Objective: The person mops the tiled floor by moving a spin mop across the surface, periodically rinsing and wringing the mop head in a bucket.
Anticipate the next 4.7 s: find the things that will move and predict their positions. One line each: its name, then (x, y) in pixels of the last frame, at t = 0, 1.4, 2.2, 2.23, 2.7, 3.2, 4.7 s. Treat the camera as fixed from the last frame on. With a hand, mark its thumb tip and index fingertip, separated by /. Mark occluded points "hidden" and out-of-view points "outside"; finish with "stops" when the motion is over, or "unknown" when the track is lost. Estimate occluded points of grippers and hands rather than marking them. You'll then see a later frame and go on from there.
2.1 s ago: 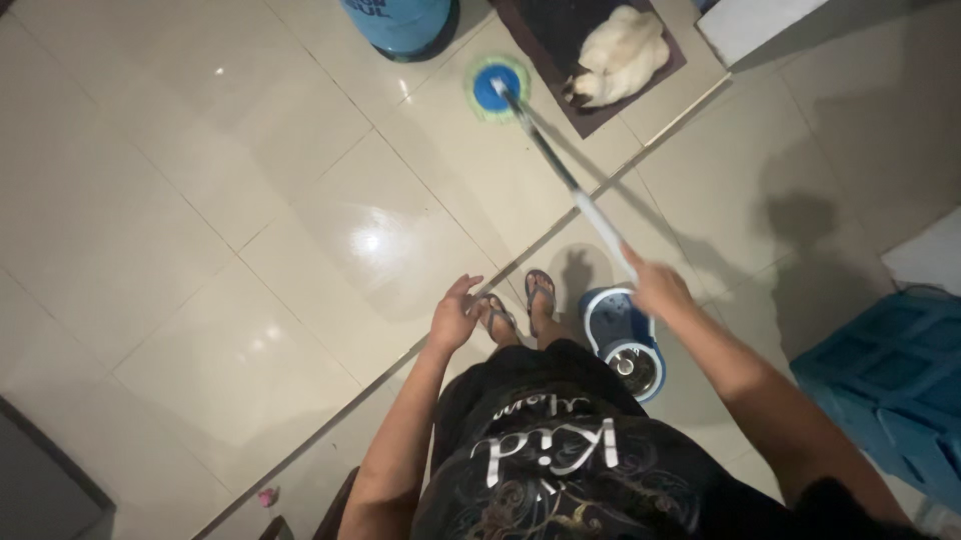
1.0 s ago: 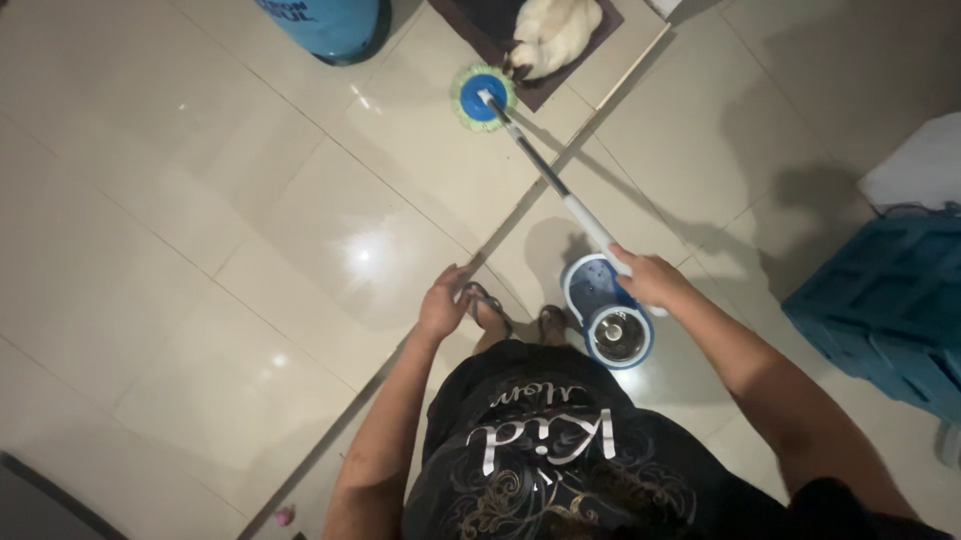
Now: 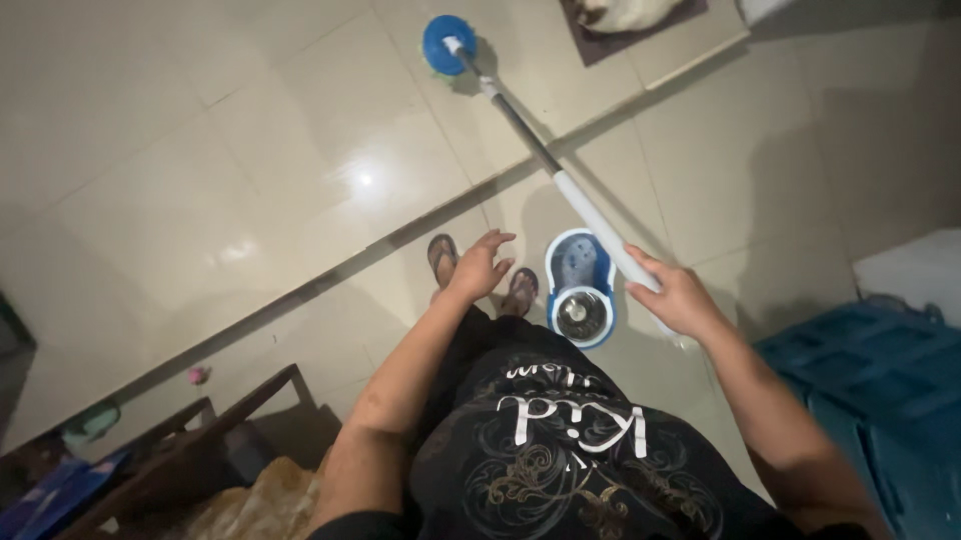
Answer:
spin mop with blue head and white handle: (548, 162) (476, 224) (363, 239) (361, 239) (471, 263) (412, 222) (498, 241)
left hand: (511, 261)/(512, 234) (506, 268)/(522, 248) (406, 271)/(415, 255) (404, 271)/(412, 256) (515, 296)/(529, 284) (452, 256)/(467, 242) (516, 287)/(532, 279)
right hand: (627, 288)/(627, 245) (546, 328)/(550, 292) (455, 329)/(445, 284) (450, 328)/(441, 286) (582, 364)/(575, 328) (510, 331)/(506, 282) (547, 381)/(559, 335)

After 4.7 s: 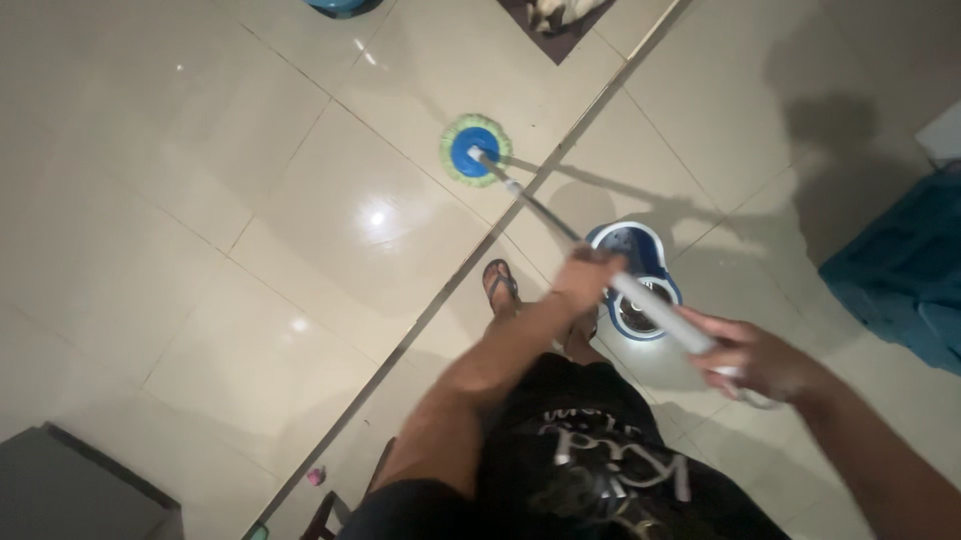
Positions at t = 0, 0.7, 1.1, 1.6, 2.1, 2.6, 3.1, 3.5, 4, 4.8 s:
spin mop with blue head and white handle: (577, 243) (598, 231) (615, 265) (447, 230) (566, 261) (538, 252) (408, 263) (538, 260) (532, 206) (488, 213)
left hand: (606, 280)/(618, 267) (605, 268)/(630, 255) (638, 317)/(665, 310) (475, 265)/(486, 251) (592, 298)/(610, 284) (574, 297)/(593, 286) (451, 287)/(462, 273) (571, 296)/(587, 277) (555, 245)/(579, 229) (522, 241)/(530, 223)
right hand: (687, 360)/(676, 310) (671, 371)/(667, 332) (729, 449)/(717, 384) (544, 335)/(532, 287) (673, 389)/(662, 346) (688, 409)/(658, 342) (519, 340)/(497, 298) (656, 367)/(644, 323) (699, 347)/(645, 295) (573, 278)/(573, 257)

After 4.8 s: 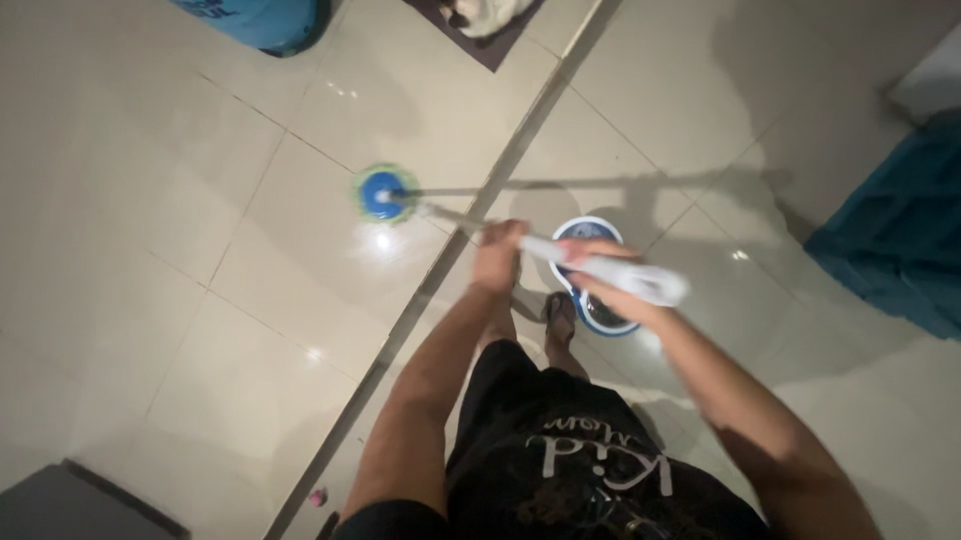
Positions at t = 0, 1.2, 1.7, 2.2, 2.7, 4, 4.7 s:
spin mop with blue head and white handle: (479, 225) (361, 239) (444, 210) (626, 193) (506, 219) (475, 246) (326, 327)
left hand: (518, 249)/(524, 229) (419, 255)/(423, 235) (489, 231)/(495, 214) (636, 224)/(660, 210) (568, 230)/(583, 207) (536, 244)/(541, 233) (394, 301)/(392, 280)
right hand: (572, 280)/(568, 259) (461, 294)/(465, 291) (538, 278)/(535, 271) (670, 299)/(670, 288) (646, 300)/(657, 300) (562, 328)/(550, 322) (446, 335)/(436, 326)

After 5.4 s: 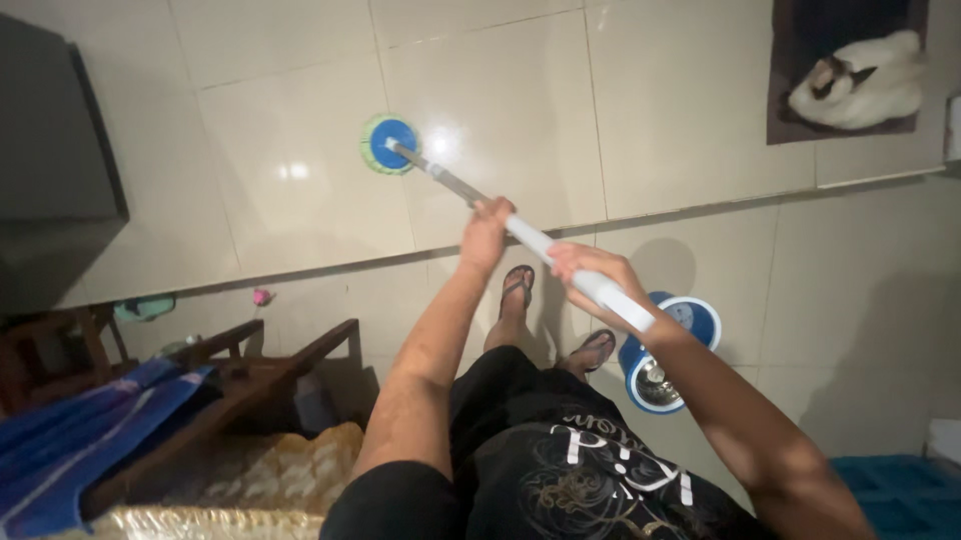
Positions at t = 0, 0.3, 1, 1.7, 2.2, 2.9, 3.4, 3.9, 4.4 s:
spin mop with blue head and white handle: (478, 199) (582, 201) (568, 154) (589, 180) (721, 262) (889, 294) (931, 295) (881, 233) (754, 178)
left hand: (507, 221)/(513, 213) (608, 228)/(614, 225) (575, 195)/(594, 181) (584, 223)/(596, 211) (703, 297)/(722, 288) (893, 309)/(925, 293) outside (909, 246)/(910, 217) (751, 192)/(764, 147)
right hand: (571, 288)/(566, 278) (669, 315)/(671, 306) (649, 297)/(664, 290) (641, 294)/(642, 282) (769, 389)/(779, 373) (885, 354)/(943, 332) (816, 298)/(827, 295) (842, 281)/(886, 244) (790, 171)/(805, 153)

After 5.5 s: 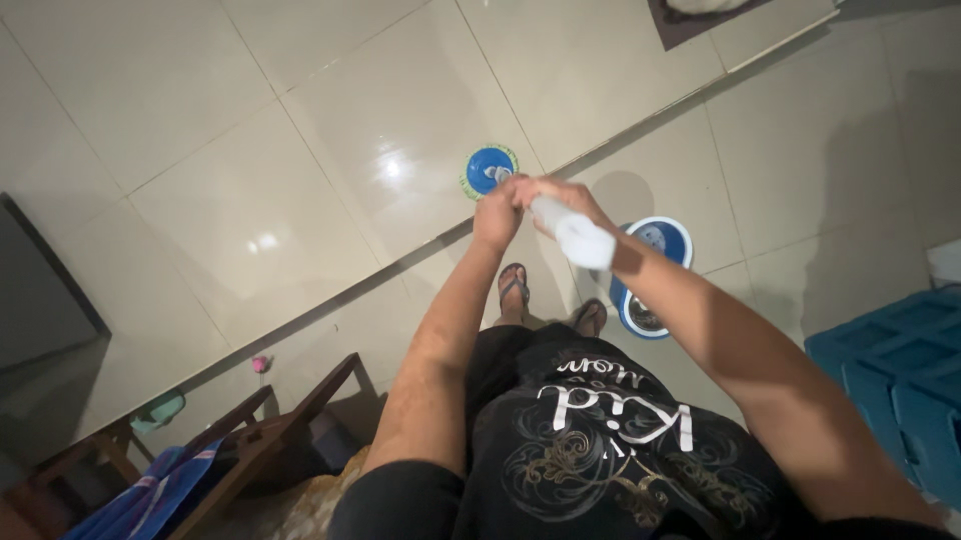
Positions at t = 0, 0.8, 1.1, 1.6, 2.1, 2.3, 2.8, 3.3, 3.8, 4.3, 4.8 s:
spin mop with blue head and white handle: (517, 191) (636, 185) (741, 241) (755, 306) (739, 310) (741, 319) (741, 354) (717, 383) (667, 362) (610, 353) (621, 336)
left hand: (525, 196)/(527, 180) (651, 198)/(648, 159) (743, 250)/(745, 207) (754, 310)/(761, 273) (732, 325)/(747, 284) (740, 328)/(751, 293) (742, 354)/(754, 323) (734, 378)/(729, 352) (687, 356)/(680, 331) (637, 354)/(629, 333) (639, 338)/(628, 318)
right hand: (534, 211)/(523, 201) (683, 176)/(703, 167) (805, 227)/(824, 238) (810, 299)/(828, 311) (767, 316)/(787, 323) (766, 323)/(783, 328) (766, 362)/(780, 373) (741, 410)/(760, 415) (685, 387)/(703, 389) (625, 384)/(638, 382) (634, 373)/(646, 365)

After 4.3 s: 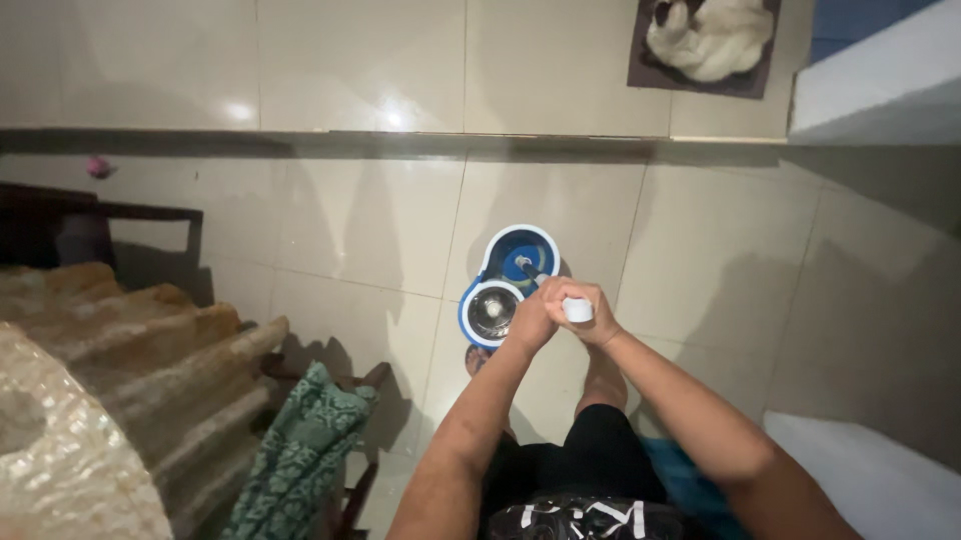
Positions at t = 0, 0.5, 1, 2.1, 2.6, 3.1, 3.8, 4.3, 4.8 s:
spin mop with blue head and white handle: (545, 283) (569, 256) (564, 244) (493, 233) (490, 234) (495, 222) (515, 229) (533, 267) (537, 274)
left hand: (564, 304)/(566, 283) (579, 274)/(580, 250) (583, 271)/(569, 252) (521, 251)/(504, 225) (521, 244)/(511, 223) (525, 236)/(514, 215) (548, 244)/(532, 217) (563, 275)/(548, 250) (571, 283)/(560, 264)
right hand: (549, 306)/(561, 308) (567, 284)/(581, 282) (571, 290)/(582, 283) (498, 256)/(513, 249) (490, 257)/(502, 252) (500, 247)/(510, 242) (525, 249)/(539, 243) (530, 283)/(541, 279) (544, 294)/(555, 291)

